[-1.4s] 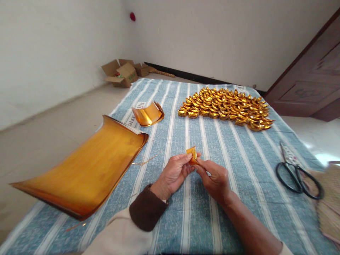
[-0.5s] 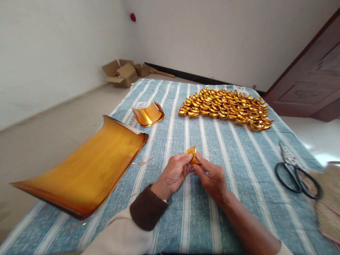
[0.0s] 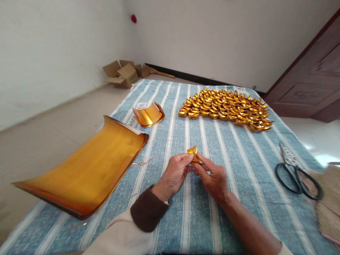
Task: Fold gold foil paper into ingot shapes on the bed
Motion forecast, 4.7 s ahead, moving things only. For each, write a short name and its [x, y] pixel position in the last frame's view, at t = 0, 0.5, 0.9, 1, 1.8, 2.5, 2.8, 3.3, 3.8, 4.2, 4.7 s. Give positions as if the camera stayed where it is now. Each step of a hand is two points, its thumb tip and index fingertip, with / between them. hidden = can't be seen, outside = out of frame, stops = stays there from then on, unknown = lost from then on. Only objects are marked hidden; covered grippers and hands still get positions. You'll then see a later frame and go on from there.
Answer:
small folded gold foil piece: [193, 154] [199, 154] [200, 157] [200, 157] [198, 157] [193, 156] [194, 156] [194, 155] [195, 155] [197, 157] [198, 157]
left hand: [197, 155]/[201, 159] [199, 163]/[203, 155] [201, 166]/[203, 155] [200, 166]/[203, 157] [197, 162]/[201, 156] [196, 159]/[197, 159] [196, 159]/[198, 158] [197, 159]/[198, 160] [198, 159]/[200, 162] [201, 161]/[202, 166] [200, 161]/[202, 170]
right hand: [197, 165]/[194, 154] [201, 160]/[200, 152] [204, 157]/[200, 157] [205, 157]/[200, 158] [203, 161]/[201, 158] [198, 164]/[197, 166] [199, 161]/[199, 164] [196, 163]/[198, 164] [197, 161]/[201, 166] [199, 158]/[202, 165] [200, 159]/[202, 166]

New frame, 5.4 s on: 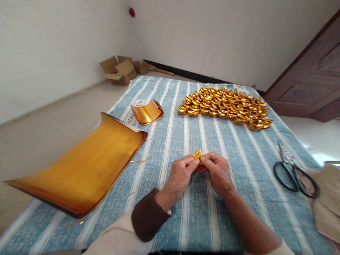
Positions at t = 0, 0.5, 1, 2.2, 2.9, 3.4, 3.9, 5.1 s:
left hand: [202, 161]/[203, 171] [204, 164]/[208, 167] [205, 166]/[208, 162] [202, 164]/[208, 162] [204, 166]/[206, 167] [204, 166]/[207, 163] [201, 166]/[205, 167] [200, 164]/[203, 171]

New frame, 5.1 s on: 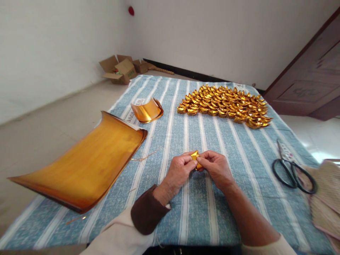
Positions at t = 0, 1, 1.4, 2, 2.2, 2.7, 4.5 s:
left hand: [199, 161]/[202, 168] [197, 159]/[201, 166] [198, 160]/[201, 166] [198, 159]/[200, 166] [197, 158]/[199, 163] [197, 158]/[201, 160] unknown
right hand: [195, 158]/[199, 163] [197, 156]/[199, 160] [198, 157]/[200, 161] [196, 156]/[197, 159] [197, 158]/[195, 159] [196, 160]/[196, 158] [197, 159]/[202, 153]

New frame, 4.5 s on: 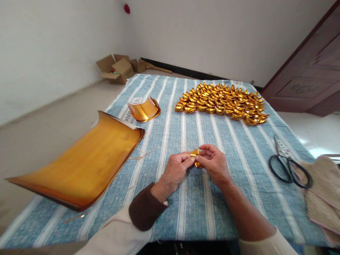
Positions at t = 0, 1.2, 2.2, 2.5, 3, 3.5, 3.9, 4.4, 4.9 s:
small folded gold foil piece: [195, 156] [192, 153] [191, 153] [190, 152] stops
right hand: [194, 157]/[199, 151] [195, 159]/[191, 158] [194, 162]/[188, 157] [194, 161]/[188, 156] [194, 160]/[191, 153] [194, 160]/[191, 156] [194, 159]/[191, 154] [194, 160]/[191, 157] [196, 158]/[194, 154]

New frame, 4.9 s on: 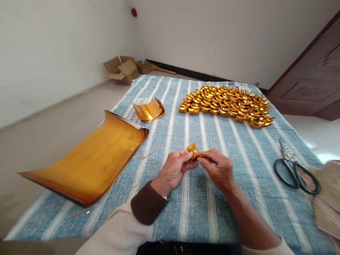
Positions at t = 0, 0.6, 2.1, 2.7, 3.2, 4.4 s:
small folded gold foil piece: [193, 150] [193, 149] [198, 153] [197, 158] [193, 162] [192, 166]
left hand: [195, 154]/[196, 156] [195, 151]/[197, 153] [198, 157]/[205, 152] [195, 157]/[196, 157] [194, 159]/[193, 160] [194, 165]/[197, 162]
right hand: [199, 159]/[197, 155] [198, 158]/[199, 152] [200, 161]/[200, 153] [205, 163]/[199, 158] [203, 165]/[196, 164] [200, 166]/[192, 167]

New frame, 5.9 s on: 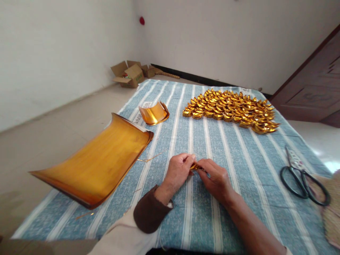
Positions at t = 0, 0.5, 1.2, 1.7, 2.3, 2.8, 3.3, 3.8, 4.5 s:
left hand: [196, 156]/[197, 163] [197, 169]/[204, 161] [194, 165]/[199, 166] [194, 165]/[199, 167] [196, 166]/[202, 163] [194, 161]/[199, 163] stops

